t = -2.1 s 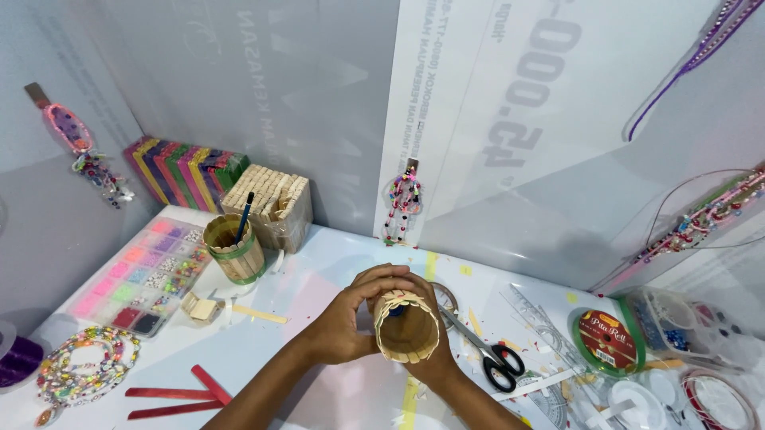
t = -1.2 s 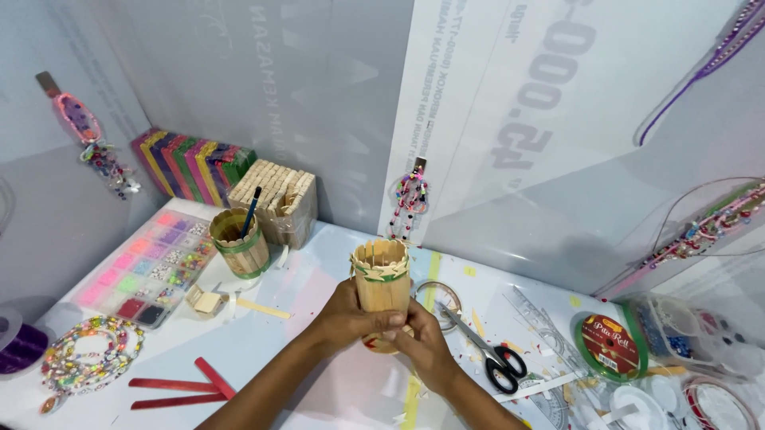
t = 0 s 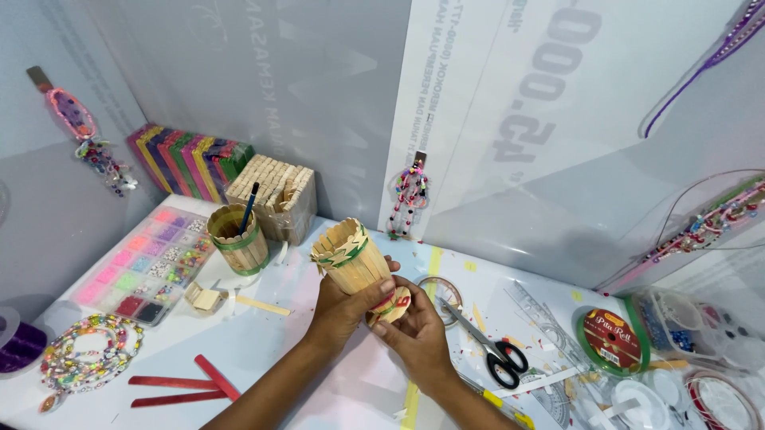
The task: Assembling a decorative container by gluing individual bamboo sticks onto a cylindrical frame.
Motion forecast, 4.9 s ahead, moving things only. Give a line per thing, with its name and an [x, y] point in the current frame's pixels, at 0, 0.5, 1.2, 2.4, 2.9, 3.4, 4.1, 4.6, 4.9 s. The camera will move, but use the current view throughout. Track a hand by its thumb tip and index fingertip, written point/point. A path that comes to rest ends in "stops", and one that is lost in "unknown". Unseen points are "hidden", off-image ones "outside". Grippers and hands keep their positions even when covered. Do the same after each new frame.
wooden stick vase with green and red trim: [360, 270] [360, 270] [359, 270] [402, 273] [402, 274] [406, 276] [409, 274] [395, 283] [393, 284]
left hand: [391, 284]/[388, 261] [393, 286]/[388, 261] [388, 281]/[385, 258] [392, 276]/[404, 262] [402, 284]/[396, 263] [409, 298]/[399, 272] [415, 312]/[391, 253] [421, 321]/[406, 269] [420, 324]/[405, 275]
right hand: [376, 326]/[391, 281] [377, 325]/[390, 281] [376, 326]/[394, 278] [419, 276]/[412, 255] [414, 279]/[402, 261] [411, 285]/[403, 267] [420, 277]/[410, 256] [406, 290]/[392, 267] [406, 292]/[393, 267]

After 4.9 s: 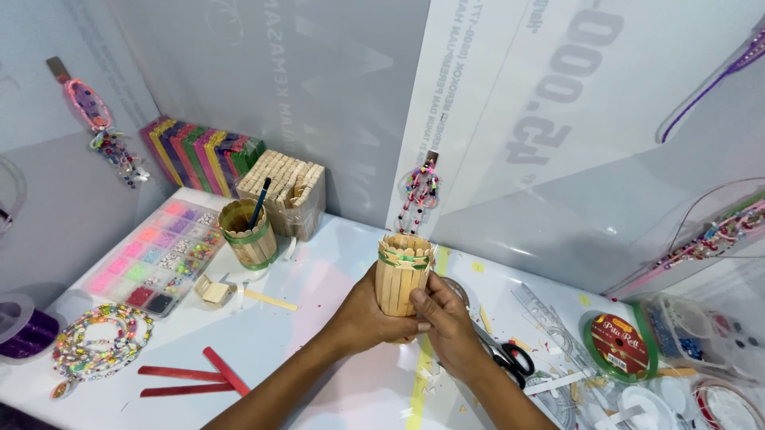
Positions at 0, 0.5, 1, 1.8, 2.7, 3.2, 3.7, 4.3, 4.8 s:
wooden stick vase with green and red trim: [402, 283] [402, 279] [396, 277] [386, 268] [386, 268] [364, 248] [384, 256] [377, 270] [370, 264]
left hand: [429, 323]/[414, 275] [425, 327]/[427, 277] [393, 267]/[409, 257] [379, 252]/[406, 250] [383, 258]/[399, 246] [377, 253]/[381, 237] [394, 267]/[384, 238] [395, 266]/[393, 260] [394, 264]/[382, 258]
right hand: [415, 292]/[402, 266] [417, 285]/[404, 267] [411, 298]/[403, 259] [400, 306]/[400, 290] [398, 304]/[401, 291] [403, 307]/[428, 264] [392, 313]/[432, 266] [383, 326]/[417, 278] [409, 307]/[415, 282]

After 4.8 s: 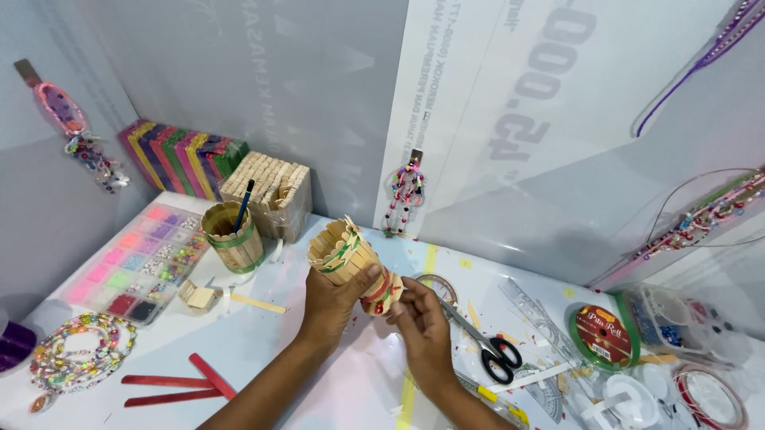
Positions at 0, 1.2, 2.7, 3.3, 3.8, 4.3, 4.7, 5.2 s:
wooden stick vase with green and red trim: [355, 265] [349, 263] [430, 269] [441, 261] [441, 265] [436, 271] [428, 264] [390, 261]
left hand: [378, 265]/[366, 259] [364, 257]/[358, 251] [363, 262]/[387, 244] [380, 291]/[400, 249] [387, 307]/[401, 248] [388, 285]/[397, 262] [368, 274]/[385, 246] [350, 259]/[399, 269]
right hand: [396, 306]/[401, 281] [400, 290]/[392, 303] [402, 314]/[402, 275] [417, 299]/[420, 251] [414, 305]/[421, 260] [405, 303]/[423, 245] [413, 303]/[415, 263] [406, 299]/[413, 260]

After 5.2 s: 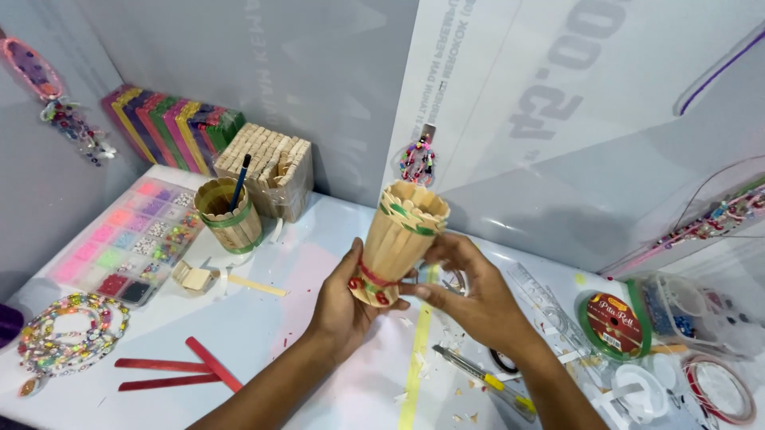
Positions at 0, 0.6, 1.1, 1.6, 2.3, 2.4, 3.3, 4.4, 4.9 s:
wooden stick vase with green and red trim: [398, 244] [382, 230] [385, 227] [388, 227] [394, 231] [394, 230] [393, 228] [366, 218] [363, 221]
yellow utility knife: [491, 381] [468, 370] [446, 294] [421, 278] [419, 282] [419, 283] [420, 285] [471, 335] [480, 373]
left hand: [356, 241]/[407, 252] [340, 237]/[392, 234] [337, 237]/[387, 234] [333, 236]/[385, 231] [337, 237]/[387, 231] [336, 237]/[388, 232] [336, 236]/[387, 233] [326, 229]/[370, 223] [326, 232]/[371, 228]
right hand: [415, 286]/[423, 244] [478, 379]/[484, 375] [452, 301]/[442, 285] [438, 279]/[429, 271] [439, 279]/[425, 272] [439, 281]/[424, 274] [434, 291]/[423, 274] [456, 307]/[444, 305] [442, 319]/[443, 334]

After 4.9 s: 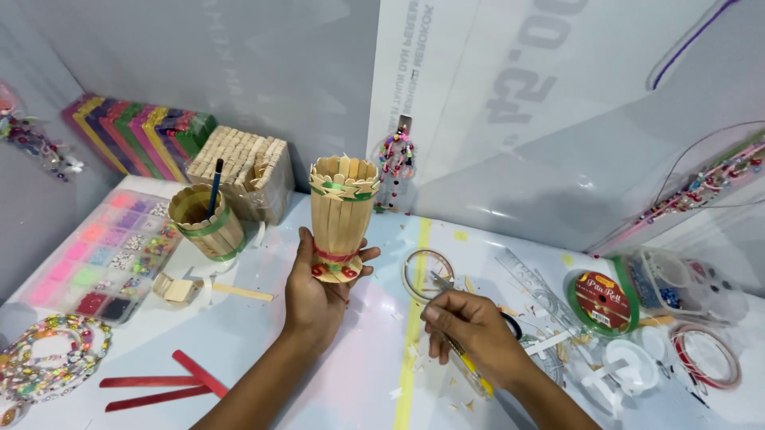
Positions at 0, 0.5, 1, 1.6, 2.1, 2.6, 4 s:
wooden stick vase with green and red trim: [341, 219] [350, 219] [336, 216] [347, 226] [357, 235] [374, 240] [344, 219]
yellow utility knife: [465, 362] hidden hidden hidden hidden [434, 363] [434, 363]
left hand: [302, 232]/[350, 224] [306, 231]/[360, 224] [304, 228]/[361, 228] [304, 223]/[372, 231] [306, 227]/[381, 234] [314, 233]/[382, 239] [289, 228]/[338, 223]
right hand: [426, 311]/[428, 326] [425, 345]/[427, 355] [432, 340]/[428, 337] [437, 343]/[422, 337] [428, 336]/[424, 317] [433, 318]/[429, 286] [414, 326]/[403, 315]

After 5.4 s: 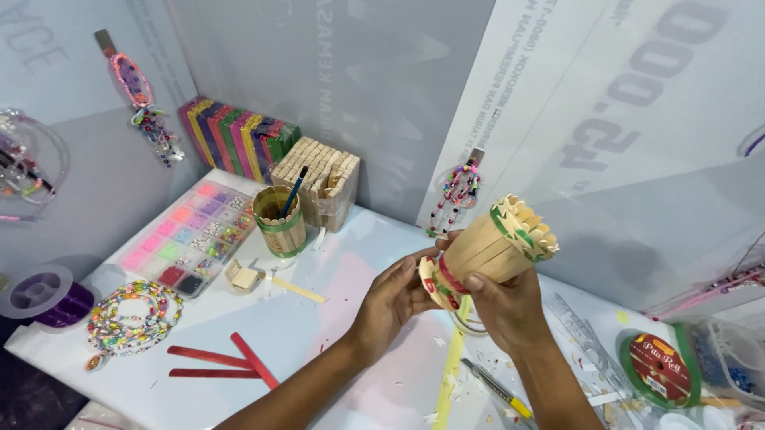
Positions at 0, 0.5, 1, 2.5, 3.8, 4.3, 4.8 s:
wooden stick vase with green and red trim: [488, 252] [495, 255] [487, 256] [448, 294] [440, 275] [430, 261] [450, 246]
left hand: [411, 260]/[443, 248] [431, 278]/[456, 271] [432, 275]/[445, 282] [422, 301]/[423, 226] [419, 286]/[409, 219] [397, 240]/[437, 255] [438, 276]/[410, 228]
right hand: [467, 276]/[456, 235] [469, 280]/[483, 226] [449, 279]/[464, 237] [426, 298]/[445, 245] [481, 289]/[455, 224] [425, 299]/[428, 256] [440, 275]/[438, 260]

